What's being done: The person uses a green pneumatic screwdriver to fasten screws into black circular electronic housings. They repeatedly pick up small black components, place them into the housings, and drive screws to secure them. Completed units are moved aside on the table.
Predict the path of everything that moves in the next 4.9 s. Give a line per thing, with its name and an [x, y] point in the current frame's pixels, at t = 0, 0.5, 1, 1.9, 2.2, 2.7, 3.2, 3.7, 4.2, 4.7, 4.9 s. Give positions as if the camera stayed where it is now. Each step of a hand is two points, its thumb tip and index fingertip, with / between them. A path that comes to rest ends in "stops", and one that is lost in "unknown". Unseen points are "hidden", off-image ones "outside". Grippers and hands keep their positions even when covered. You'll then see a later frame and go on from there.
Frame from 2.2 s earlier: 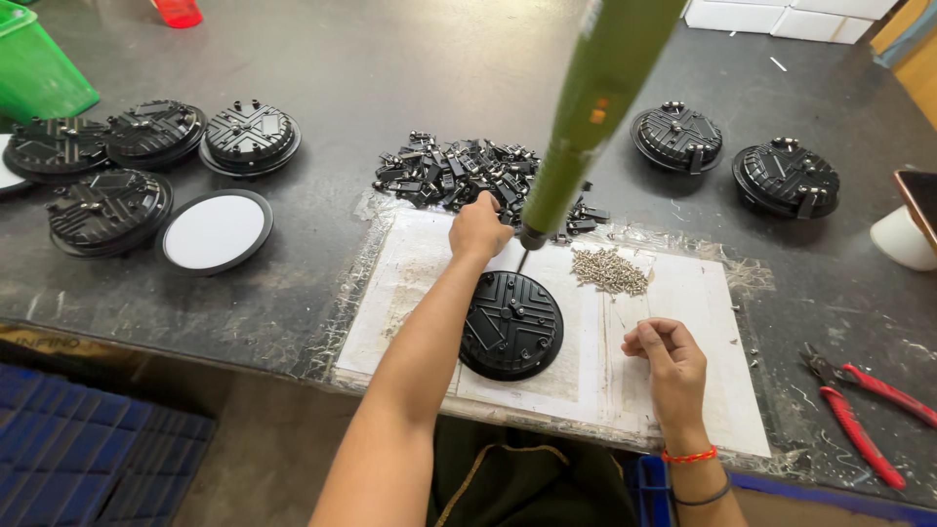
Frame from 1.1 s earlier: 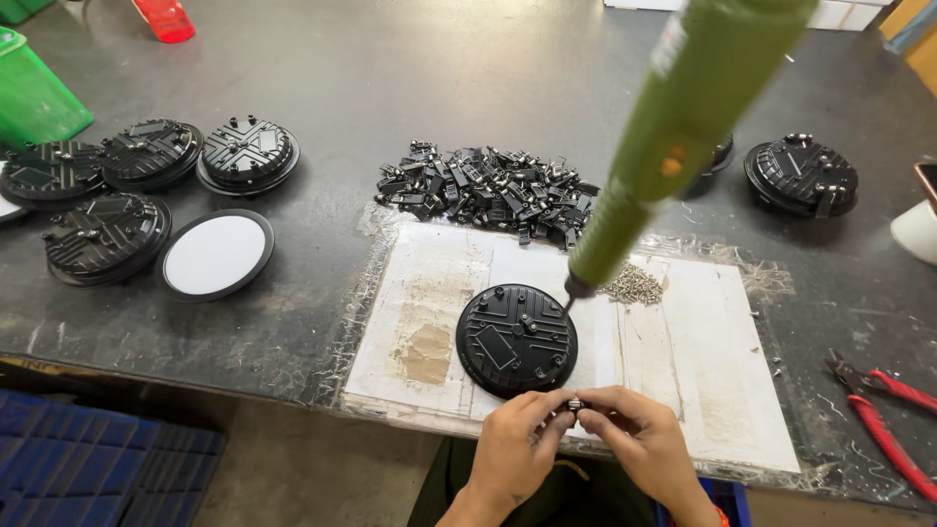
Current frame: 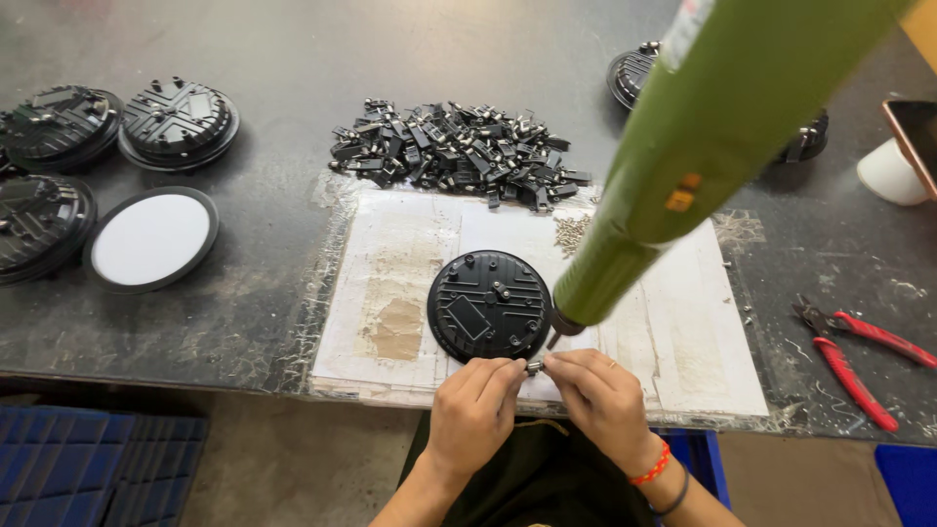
small black spring clip: [533, 367] [537, 369] [523, 354] [544, 375] [532, 352] [532, 345] [529, 353] [534, 356] [533, 358] [532, 360] [528, 334]
left hand: [520, 374]/[520, 361] [523, 375]/[519, 367] [508, 355]/[517, 361] [531, 377]/[519, 377] [525, 340]/[500, 336] [519, 334]/[499, 314] [516, 333]/[511, 321] [526, 349]/[512, 345] [516, 330]/[516, 322] [530, 346]/[517, 348] [527, 320]/[514, 323]
right hand: [554, 369]/[555, 359] [553, 370]/[555, 362] [545, 368]/[544, 365] [543, 390]/[552, 388] [524, 366]/[550, 369] [524, 361]/[551, 356] [534, 329]/[533, 322] [536, 335]/[535, 328] [528, 383]/[520, 356] [607, 273]/[602, 262] [604, 266]/[601, 258]

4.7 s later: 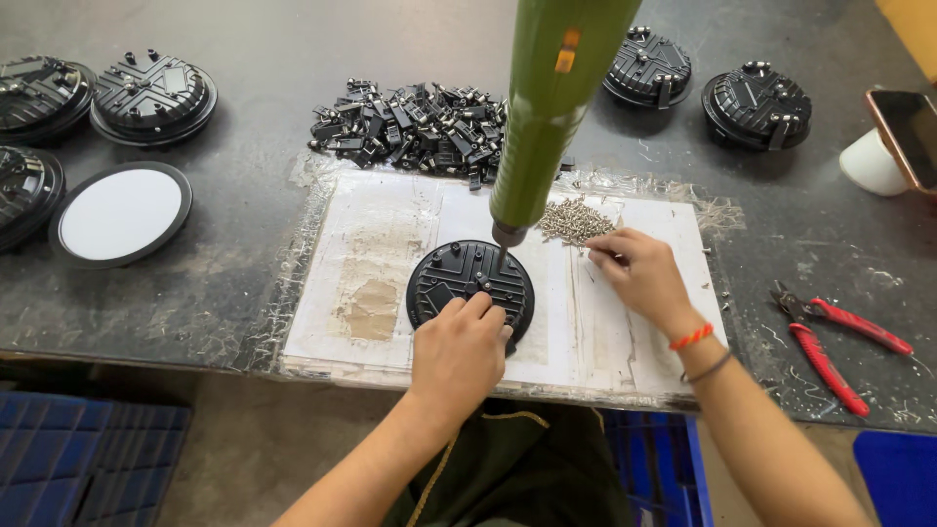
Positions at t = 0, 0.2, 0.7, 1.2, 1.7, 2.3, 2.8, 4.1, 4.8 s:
green pneumatic screwdriver: [549, 105] [549, 105] [549, 105] [549, 105] [594, 105] [702, 174] [683, 174] [646, 102] [578, 48]
black circular housing: [470, 296] [474, 277] [480, 280] [478, 279] [481, 280] [483, 280] [481, 280] [486, 286] [491, 289]
small black spring clip: [509, 344] [507, 318] [512, 326] [518, 323] [518, 326] [521, 325] stops
left hand: [507, 330]/[495, 331] [506, 305]/[493, 307] [512, 312]/[496, 314] [517, 317]/[503, 314] [519, 316]/[504, 314] [521, 316]/[504, 314] [523, 319]/[506, 319] [514, 331]/[488, 286] [518, 332]/[491, 293]
right hand: [588, 260]/[584, 249] [585, 253]/[583, 245] [579, 258]/[577, 254] [532, 310]/[529, 303] [545, 217]/[553, 161] [580, 216]/[607, 209] [576, 227]/[610, 213] [649, 210]/[592, 194] [569, 257]/[572, 251]

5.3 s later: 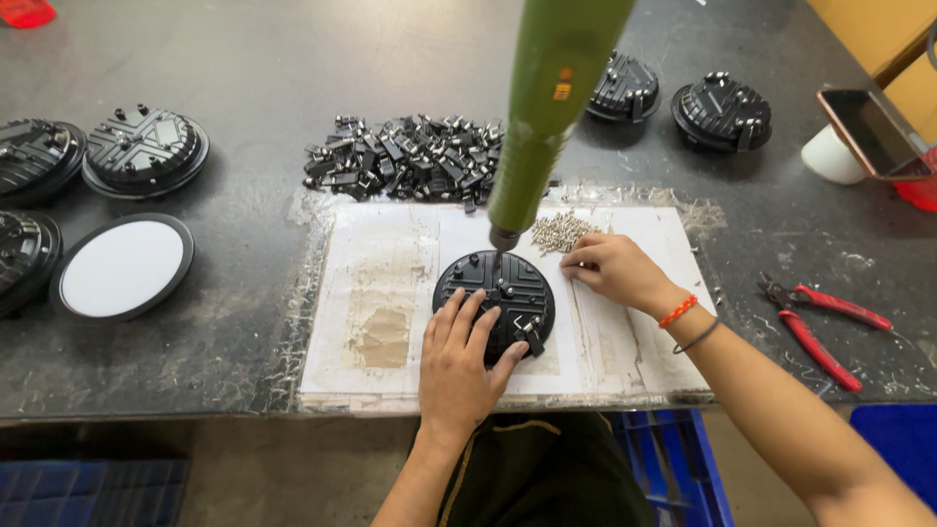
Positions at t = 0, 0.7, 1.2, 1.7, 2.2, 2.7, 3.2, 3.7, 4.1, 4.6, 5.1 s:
green pneumatic screwdriver: [550, 110] [550, 110] [550, 110] [550, 110] [550, 110] [550, 110] [550, 110] [550, 110] [564, 128] [708, 189] [705, 193]
left hand: [522, 346]/[492, 310] [521, 348]/[495, 307] [524, 348]/[494, 309] [514, 347]/[512, 327] [524, 342]/[515, 332] [492, 326]/[487, 313] [491, 324]/[485, 311] [487, 323]/[481, 312] stops
right hand: [570, 274]/[567, 268] [527, 337]/[522, 326] [571, 318]/[563, 305] [593, 327]/[585, 318] [595, 328]/[589, 319] [603, 336]/[602, 324] [529, 336]/[529, 323] [542, 350]/[528, 334] [519, 184]/[538, 134] [581, 238]/[604, 223] [579, 241]/[603, 235]

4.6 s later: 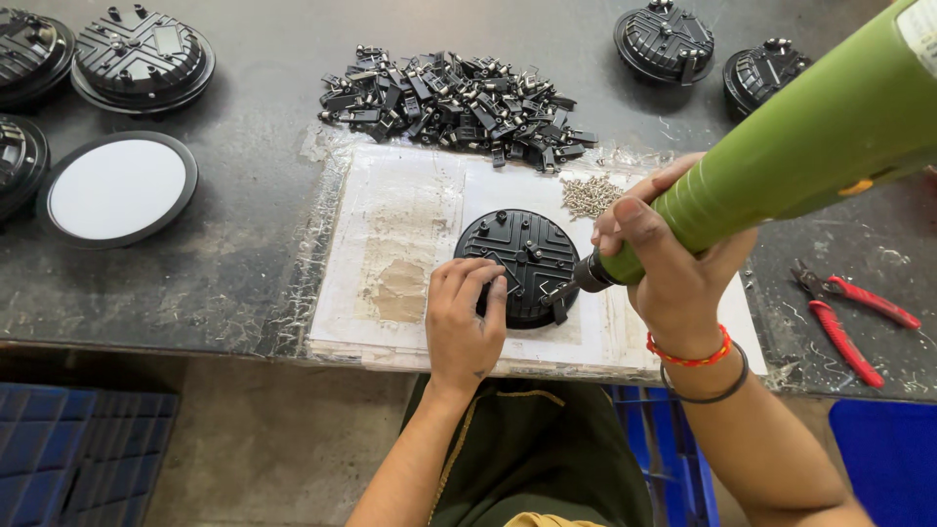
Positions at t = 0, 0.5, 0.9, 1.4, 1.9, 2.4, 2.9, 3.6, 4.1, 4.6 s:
green pneumatic screwdriver: [769, 161] [760, 165] [755, 182] [743, 217] [755, 120] [743, 32] [743, 32] [734, 121] [745, 146] [747, 157]
black circular housing: [517, 268] [517, 268] [517, 268] [517, 269] [519, 267] [537, 299] [489, 274] [492, 278] stops
small black spring clip: [558, 303] [558, 303] [558, 303] [558, 303] [558, 303] [490, 261] [441, 231] [451, 233] [455, 236] [458, 239]
left hand: [499, 280]/[498, 271] [501, 281]/[499, 270] [504, 285]/[502, 273] [511, 289]/[509, 275] [540, 304]/[544, 275] [551, 328]/[525, 284] [469, 222]/[455, 216] [472, 232]/[459, 224] [476, 239]/[463, 230] [475, 240]/[464, 232]
right hand: [630, 200]/[658, 186] [627, 204]/[654, 200] [620, 221]/[655, 204] [617, 244]/[656, 223] [642, 192]/[644, 163] [585, 262]/[572, 247] [592, 164]/[615, 106] [589, 203]/[615, 179] [599, 210]/[624, 189] [598, 223]/[630, 197]

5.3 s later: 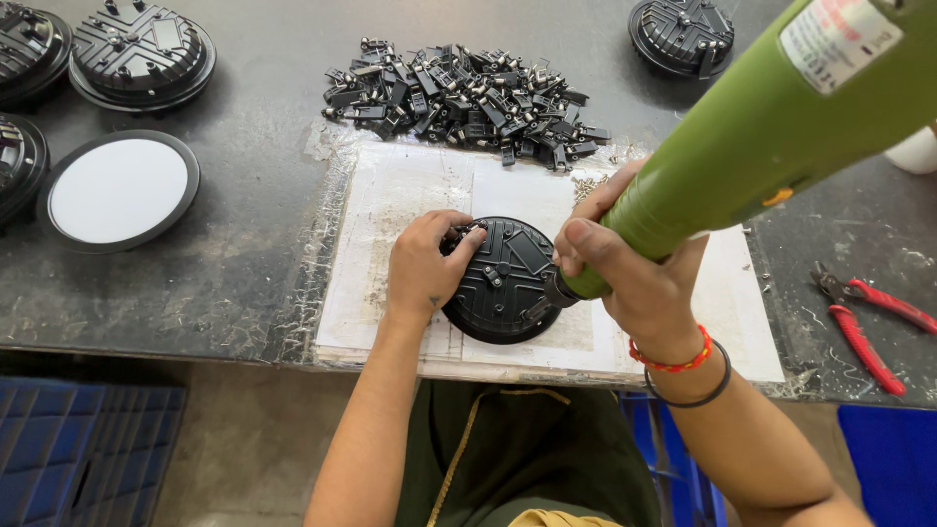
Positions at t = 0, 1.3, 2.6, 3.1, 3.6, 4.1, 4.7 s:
green pneumatic screwdriver: [747, 143] [655, 100] stops
small black spring clip: hidden [438, 179] [527, 363] [549, 338] [539, 344] stops
left hand: [479, 232]/[468, 225] [460, 165]/[457, 164] [513, 358]/[532, 350] [532, 340]/[536, 317] [529, 339]/[528, 321] [541, 350]/[545, 322] [524, 343]/[523, 328]
right hand: [580, 227]/[608, 201] [663, 257]/[634, 253] [558, 362]/[541, 343] [554, 349]/[551, 334] [544, 359]/[547, 343] [558, 348]/[556, 323] [554, 342]/[555, 328]

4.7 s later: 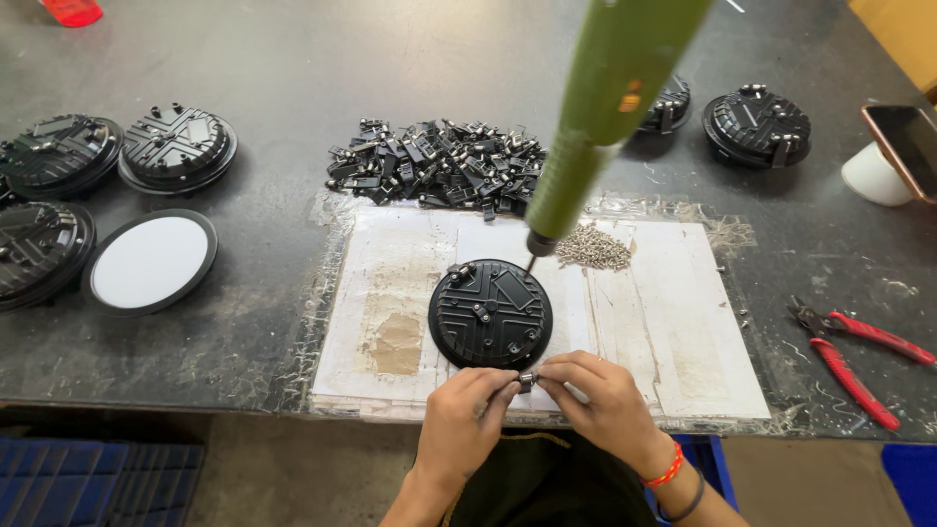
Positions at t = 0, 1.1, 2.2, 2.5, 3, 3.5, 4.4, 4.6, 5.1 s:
small black spring clip: [527, 381] [530, 382] [529, 351] [525, 357] [520, 355] [531, 367] hidden hidden hidden
left hand: [514, 386]/[512, 372] [505, 378]/[519, 394] [517, 348]/[486, 331] [518, 352]/[493, 329] [512, 347]/[502, 320] [519, 360]/[502, 336] [517, 361]/[511, 361] [521, 361]/[519, 359] [527, 361]/[526, 359]
right hand: [544, 385]/[544, 371] [550, 393]/[537, 393] [521, 367]/[541, 361] [521, 375]/[540, 368] [522, 385]/[507, 351] [546, 350]/[532, 339] [585, 284]/[582, 276] [553, 347]/[549, 335] [559, 363]/[545, 348]

